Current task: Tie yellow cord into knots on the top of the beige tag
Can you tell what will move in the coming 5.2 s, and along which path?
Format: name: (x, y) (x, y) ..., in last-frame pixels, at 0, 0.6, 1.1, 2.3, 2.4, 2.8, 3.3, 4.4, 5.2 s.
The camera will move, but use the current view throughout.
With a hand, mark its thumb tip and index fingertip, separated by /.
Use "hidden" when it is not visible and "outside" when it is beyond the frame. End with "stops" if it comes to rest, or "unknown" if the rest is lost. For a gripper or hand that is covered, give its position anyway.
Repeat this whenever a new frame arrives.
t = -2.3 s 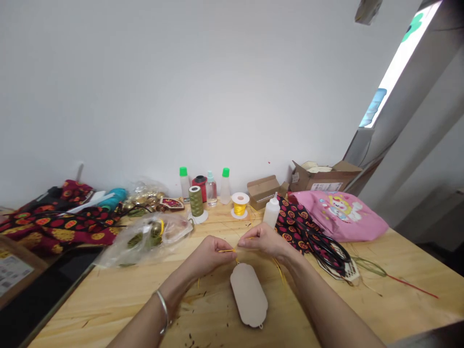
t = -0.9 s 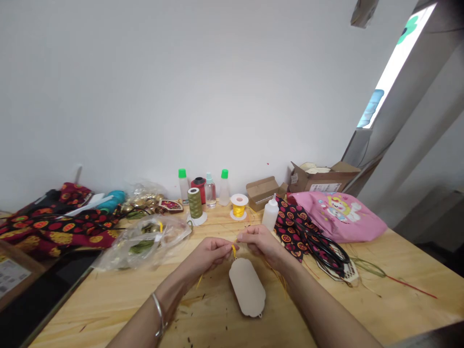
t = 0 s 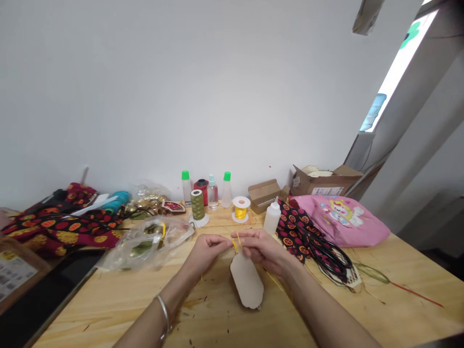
left hand: (233, 242)/(235, 247) (233, 242)/(233, 254) (234, 244)/(233, 249) (232, 243)/(229, 240) (232, 242)/(229, 238) (233, 243)/(231, 236) (233, 245)/(231, 235) (233, 245)/(233, 243) (235, 247)/(235, 245)
right hand: (241, 241)/(232, 238) (232, 245)/(229, 242) (235, 246)/(232, 248) (234, 242)/(230, 244) (234, 243)/(230, 244) (235, 244)/(231, 242) (234, 246)/(234, 247) (237, 248)/(236, 254) (243, 237)/(239, 242)

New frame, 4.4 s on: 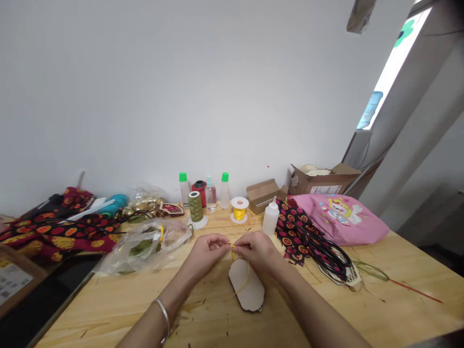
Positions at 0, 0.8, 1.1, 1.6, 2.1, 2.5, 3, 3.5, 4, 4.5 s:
left hand: (231, 246)/(231, 244) (233, 248)/(234, 246) (233, 249)/(232, 252) (232, 251)/(229, 257) (231, 246)/(233, 251) (232, 246)/(233, 252) (234, 249)/(236, 250) (234, 246)/(235, 246) (234, 252)/(233, 257) (231, 250)/(229, 255)
right hand: (235, 249)/(235, 255) (241, 238)/(238, 243) (242, 235)/(241, 242) (236, 245)/(232, 239) (237, 243)/(233, 247) (238, 240)/(235, 243) (236, 241)/(233, 244) (237, 239)/(234, 242) (236, 245)/(234, 249) (233, 258)/(233, 267)

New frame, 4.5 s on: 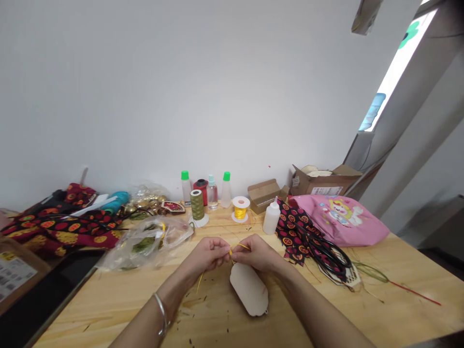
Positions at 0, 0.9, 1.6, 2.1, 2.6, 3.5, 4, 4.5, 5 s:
beige tag: (249, 289) (256, 289) (263, 287) (262, 291) (259, 287) (256, 281) stops
left hand: (232, 249)/(230, 254) (235, 253)/(233, 260) (237, 262)/(230, 272) (237, 261)/(231, 270) (236, 258)/(231, 268) (234, 248)/(236, 261) (236, 248)/(238, 261) (234, 245)/(235, 252) (234, 246)/(238, 256)
right hand: (234, 256)/(235, 266) (238, 259)/(240, 264) (237, 262)/(236, 262) (240, 261)/(241, 265) (239, 258)/(237, 259) (241, 241)/(237, 248) (241, 236)/(239, 245) (243, 234)/(240, 244) (235, 246)/(227, 244)

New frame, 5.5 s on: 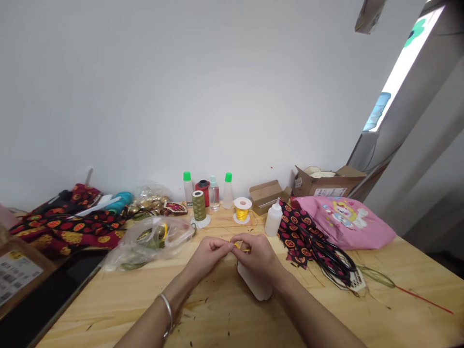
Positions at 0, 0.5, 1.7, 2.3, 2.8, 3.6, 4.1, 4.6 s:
left hand: (234, 246)/(236, 259) (236, 246)/(235, 259) (232, 242)/(232, 242) (233, 242)/(231, 236) (236, 244)/(233, 237) (232, 243)/(232, 237) (233, 245)/(233, 245) (235, 251)/(236, 250)
right hand: (234, 247)/(230, 243) (237, 247)/(237, 250) (237, 247)/(233, 251) (237, 245)/(233, 246) (241, 246)/(238, 250) (236, 247)/(234, 231) (242, 239)/(240, 243) (245, 237)/(243, 240)

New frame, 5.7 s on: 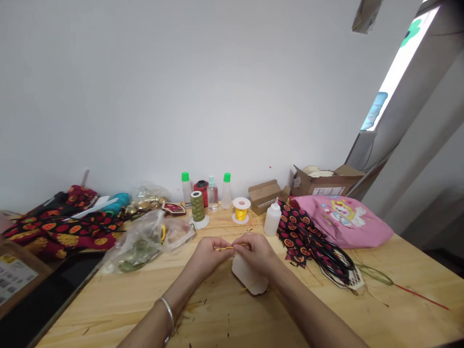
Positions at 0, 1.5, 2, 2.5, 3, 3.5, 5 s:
beige tag: (249, 276) (249, 274) (250, 275) (251, 273) (253, 274) (252, 275) (260, 280)
right hand: (237, 247)/(231, 249) (236, 243)/(230, 247) (236, 243)/(232, 247) (237, 240)/(235, 242) (238, 239)/(236, 241) (237, 242)/(235, 245) (234, 251)/(236, 262)

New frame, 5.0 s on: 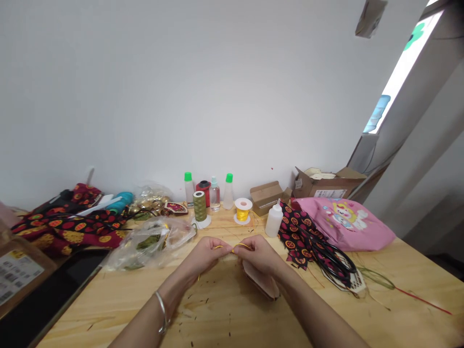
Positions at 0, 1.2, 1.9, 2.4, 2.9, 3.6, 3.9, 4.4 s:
beige tag: (261, 280) (254, 287) (250, 287) (250, 283) (247, 281) (251, 283) stops
right hand: (236, 250)/(238, 261) (235, 253)/(234, 259) (233, 251)/(234, 257) (245, 234)/(244, 243) (245, 236)/(246, 243) (232, 247)/(227, 242) (232, 248)/(227, 243) (236, 248)/(234, 249)

